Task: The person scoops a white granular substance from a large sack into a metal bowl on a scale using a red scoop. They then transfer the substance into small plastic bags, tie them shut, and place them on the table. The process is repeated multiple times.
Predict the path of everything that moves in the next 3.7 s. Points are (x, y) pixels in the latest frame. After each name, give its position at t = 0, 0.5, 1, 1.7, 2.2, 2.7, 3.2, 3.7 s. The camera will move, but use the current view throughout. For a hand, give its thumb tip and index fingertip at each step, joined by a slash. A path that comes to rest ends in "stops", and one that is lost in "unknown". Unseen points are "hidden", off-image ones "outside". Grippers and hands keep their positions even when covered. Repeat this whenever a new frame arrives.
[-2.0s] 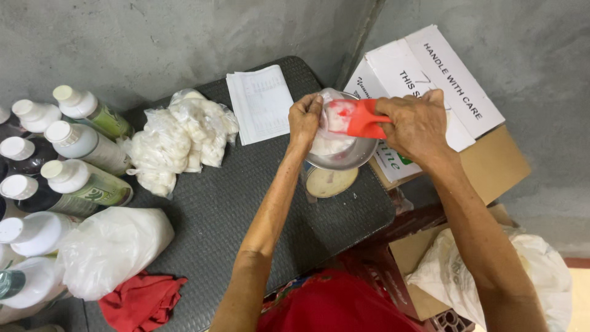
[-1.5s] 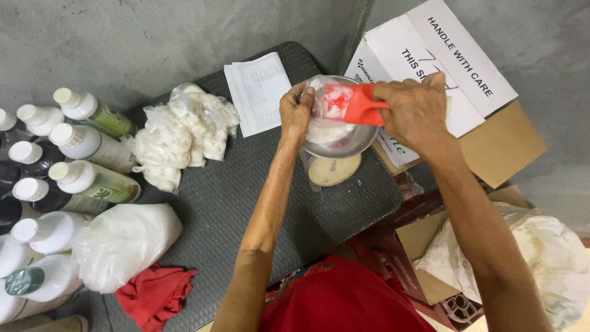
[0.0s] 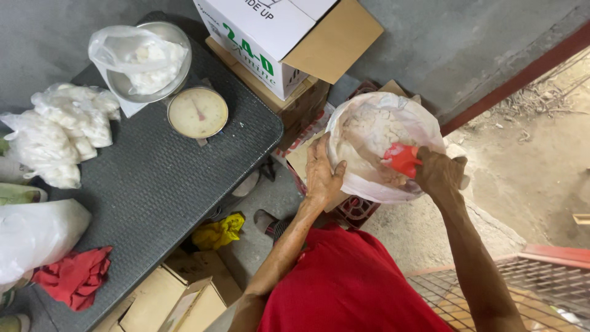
red plastic scoop: (403, 160) (378, 139) (375, 136) (402, 141) (372, 101) (238, 51) (141, 40) (140, 16)
left hand: (344, 163)/(324, 132) (337, 158)/(324, 130) (338, 156)/(326, 127) (336, 153)/(321, 127) (292, 145)/(283, 121) (136, 95)/(117, 82) (95, 38)/(102, 36) (97, 37)/(103, 33)
right hand: (417, 165)/(420, 158) (389, 148)/(393, 141) (387, 140)/(392, 134) (422, 153)/(432, 143) (394, 107)/(402, 100) (244, 48)/(249, 38) (123, 28)/(111, 25) (128, 8)/(120, 4)

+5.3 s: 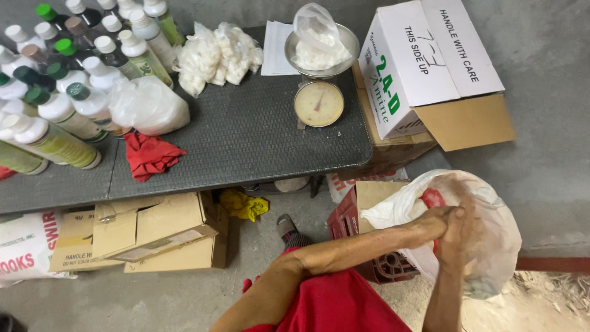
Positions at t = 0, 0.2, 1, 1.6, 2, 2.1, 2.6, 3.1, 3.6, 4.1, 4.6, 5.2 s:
small clear plastic bag of white powder: (319, 41) (319, 41) (319, 41) (316, 44) (325, 30) (325, 19) (244, 61) (247, 124) (240, 105) (263, 118) (268, 141) (268, 147)
left hand: (436, 203)/(435, 184) (436, 209)/(448, 196) (276, 97)/(279, 89) (292, 31)/(284, 26) (304, 14)/(311, 14) (301, 2)/(309, 2) (222, 45)/(229, 46) (225, 117)/(228, 120) (219, 99)/(222, 102) (239, 102)/(241, 101) (254, 142)/(259, 132) (237, 149)/(237, 131)
right hand: (449, 202)/(457, 191) (449, 196)/(456, 190) (345, 59)/(351, 51) (331, 38)/(341, 32) (341, 11)/(341, 10) outside (263, 43)/(263, 39) (263, 113)/(264, 111) (269, 85)/(271, 81) (255, 150)/(268, 124) (261, 152)/(268, 136) (263, 164)/(266, 153)

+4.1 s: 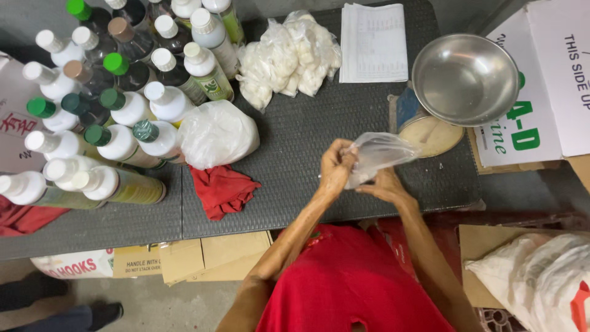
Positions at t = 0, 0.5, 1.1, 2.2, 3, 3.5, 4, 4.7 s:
small clear plastic bag of white powder: (372, 159) (369, 177) (364, 180) (344, 159) (364, 155) (381, 155) (399, 168) (350, 167)
left hand: (356, 152)/(358, 150) (371, 197)/(371, 180) (329, 184)/(329, 164) (363, 173)/(353, 153) (376, 176)/(376, 162) (357, 173)/(360, 163) (359, 174)/(361, 164) (349, 162)/(353, 157)
right hand: (357, 192)/(368, 157) (355, 185)/(361, 165) (360, 203)/(361, 188) (349, 166)/(345, 139) (365, 142)/(370, 136) (423, 129)/(432, 126) (363, 170)/(358, 149) (381, 174)/(375, 180)

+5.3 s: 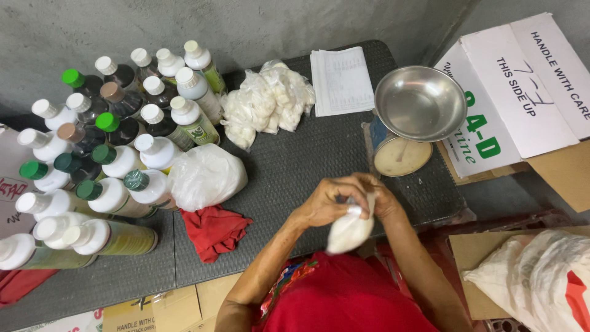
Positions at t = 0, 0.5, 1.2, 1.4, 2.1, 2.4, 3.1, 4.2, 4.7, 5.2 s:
small clear plastic bag of white powder: (350, 228) (325, 195) (324, 205) stops
left hand: (363, 212)/(365, 207) (323, 189)/(325, 189) (319, 196)/(323, 197) stops
right hand: (358, 184)/(350, 183) (336, 192)/(338, 195) (357, 176)/(358, 179) (332, 196)/(339, 189) (341, 194)/(337, 189) (352, 195)/(342, 188) (336, 208)/(334, 194) (343, 201)/(335, 189) (340, 201)/(341, 194) (324, 206)/(326, 196)

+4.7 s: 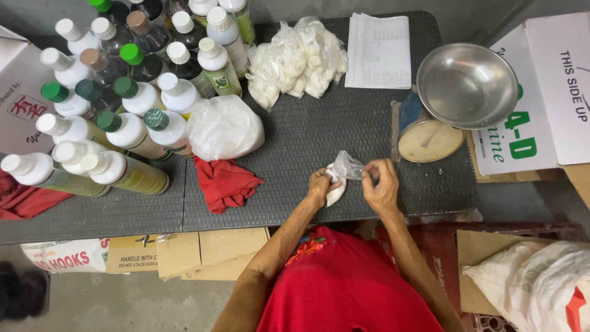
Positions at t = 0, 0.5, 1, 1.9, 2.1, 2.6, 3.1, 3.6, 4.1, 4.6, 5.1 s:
small clear plastic bag of white powder: (339, 178) (341, 176) (340, 174) (339, 180) (342, 182) (342, 176) (330, 176) (319, 85) (307, 70) stops
empty clear plastic bag: hidden hidden hidden hidden hidden hidden hidden hidden (181, 104) (173, 98) (260, 97)
left hand: (330, 174)/(335, 170) (335, 174)/(338, 170) (336, 175)/(336, 172) (338, 176)/(339, 171) (340, 176)/(340, 171) (345, 189)/(331, 165) (330, 178)/(321, 163) (291, 141)/(284, 133) (206, 123)/(190, 109) (159, 115)/(161, 111) (257, 126)/(255, 121)
right hand: (359, 176)/(362, 169) (340, 180)/(344, 170) (346, 173)/(350, 167) (345, 175)/(349, 172) (345, 172)/(348, 169) (339, 164)/(343, 154) (332, 160)/(331, 155) (322, 66)/(325, 65) (235, 84)/(229, 80) (214, 94)/(206, 93) (290, 97)/(288, 98)

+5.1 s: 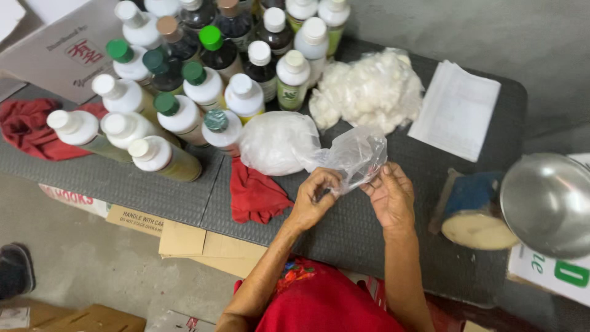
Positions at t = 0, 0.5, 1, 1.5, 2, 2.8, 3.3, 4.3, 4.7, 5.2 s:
empty clear plastic bag: (353, 159) (426, 277) outside outside outside outside outside outside outside (585, 219)
left hand: (339, 191)/(339, 185) (397, 268)/(402, 266) outside outside outside outside outside (586, 296)/outside (569, 223)/(574, 222) (561, 213)/(562, 211)
right hand: (384, 169)/(381, 169) (468, 289)/(463, 287) outside outside outside outside outside outside outside (586, 246)/(583, 222)

